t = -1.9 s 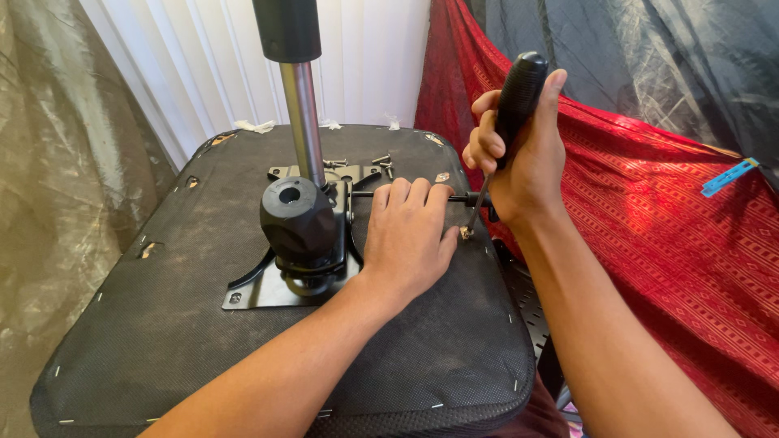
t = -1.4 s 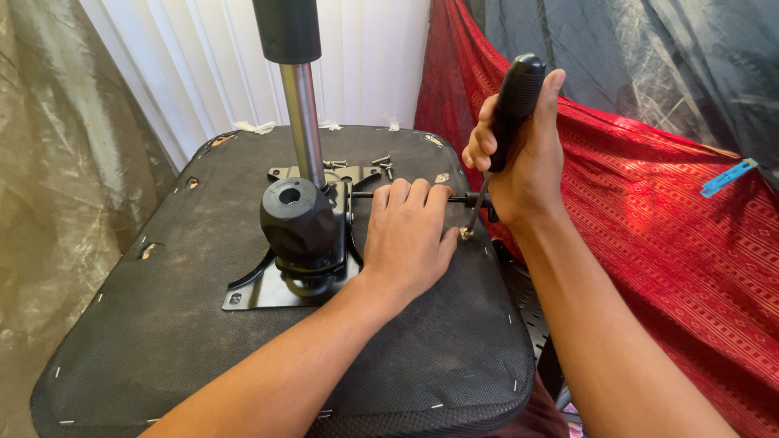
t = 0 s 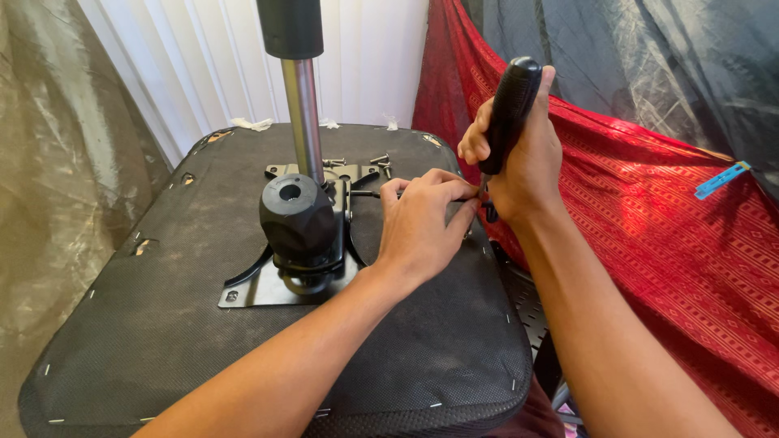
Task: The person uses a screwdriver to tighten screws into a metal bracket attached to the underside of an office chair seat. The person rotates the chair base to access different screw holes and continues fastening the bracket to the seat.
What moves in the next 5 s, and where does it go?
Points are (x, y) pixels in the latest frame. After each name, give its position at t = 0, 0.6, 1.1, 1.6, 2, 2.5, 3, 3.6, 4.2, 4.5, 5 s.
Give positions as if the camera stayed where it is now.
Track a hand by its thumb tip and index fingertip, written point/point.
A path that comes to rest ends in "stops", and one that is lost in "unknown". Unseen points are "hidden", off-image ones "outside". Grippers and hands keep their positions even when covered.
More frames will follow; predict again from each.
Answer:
right hand: (562, 73)/(488, 125) (571, 82)/(492, 120) (575, 83)/(496, 121) (570, 82)/(493, 117) (570, 81)/(494, 117) (574, 79)/(496, 119) (567, 81)/(498, 114) (556, 74)/(488, 95) (559, 73)/(489, 95) (557, 79)/(493, 99) (564, 76)/(489, 125)

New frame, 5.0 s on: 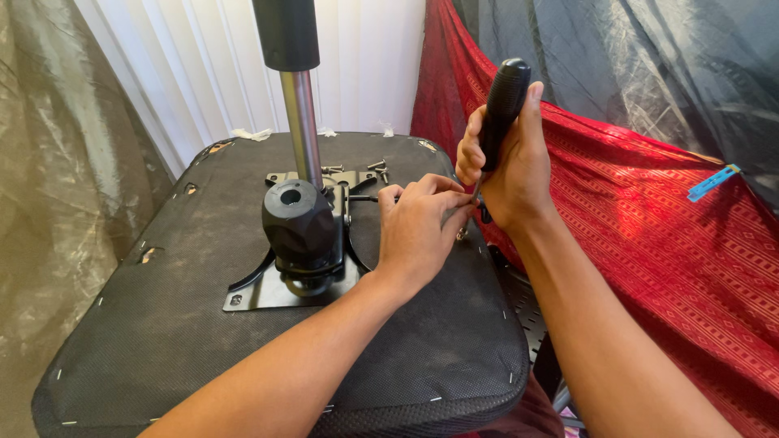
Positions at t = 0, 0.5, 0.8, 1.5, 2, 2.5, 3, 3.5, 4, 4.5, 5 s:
right hand: (550, 85)/(479, 133) (553, 72)/(470, 112) (541, 54)/(495, 80) (551, 65)/(478, 98) (526, 79)/(485, 101) (531, 80)/(491, 101) (533, 86)/(486, 116) (543, 87)/(480, 137) (529, 93)/(492, 147) stops

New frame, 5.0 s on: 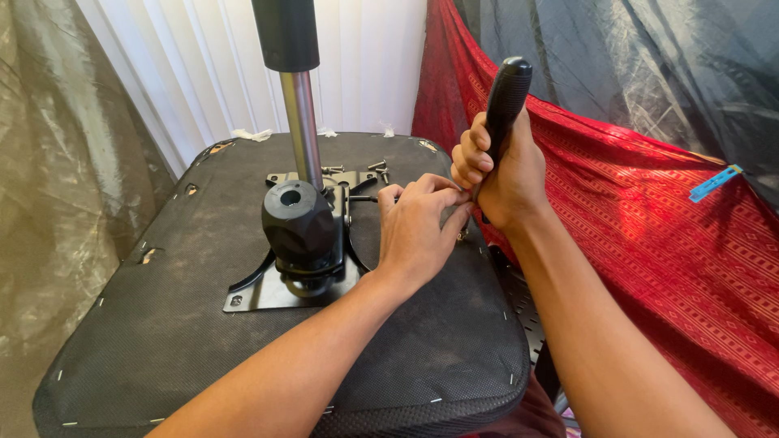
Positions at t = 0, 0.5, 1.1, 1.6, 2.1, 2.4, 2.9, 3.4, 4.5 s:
black-handled screwdriver: (499, 127) (497, 126) (491, 126) (489, 128) (494, 136) (480, 135) (493, 131) stops
right hand: (523, 92)/(488, 144) (520, 95)/(489, 146) (553, 93)/(478, 130) (528, 101)/(477, 119) (514, 120)/(485, 129) (510, 115)/(459, 133) (518, 115)/(480, 131) (524, 115)/(482, 127) (499, 132)/(490, 135)

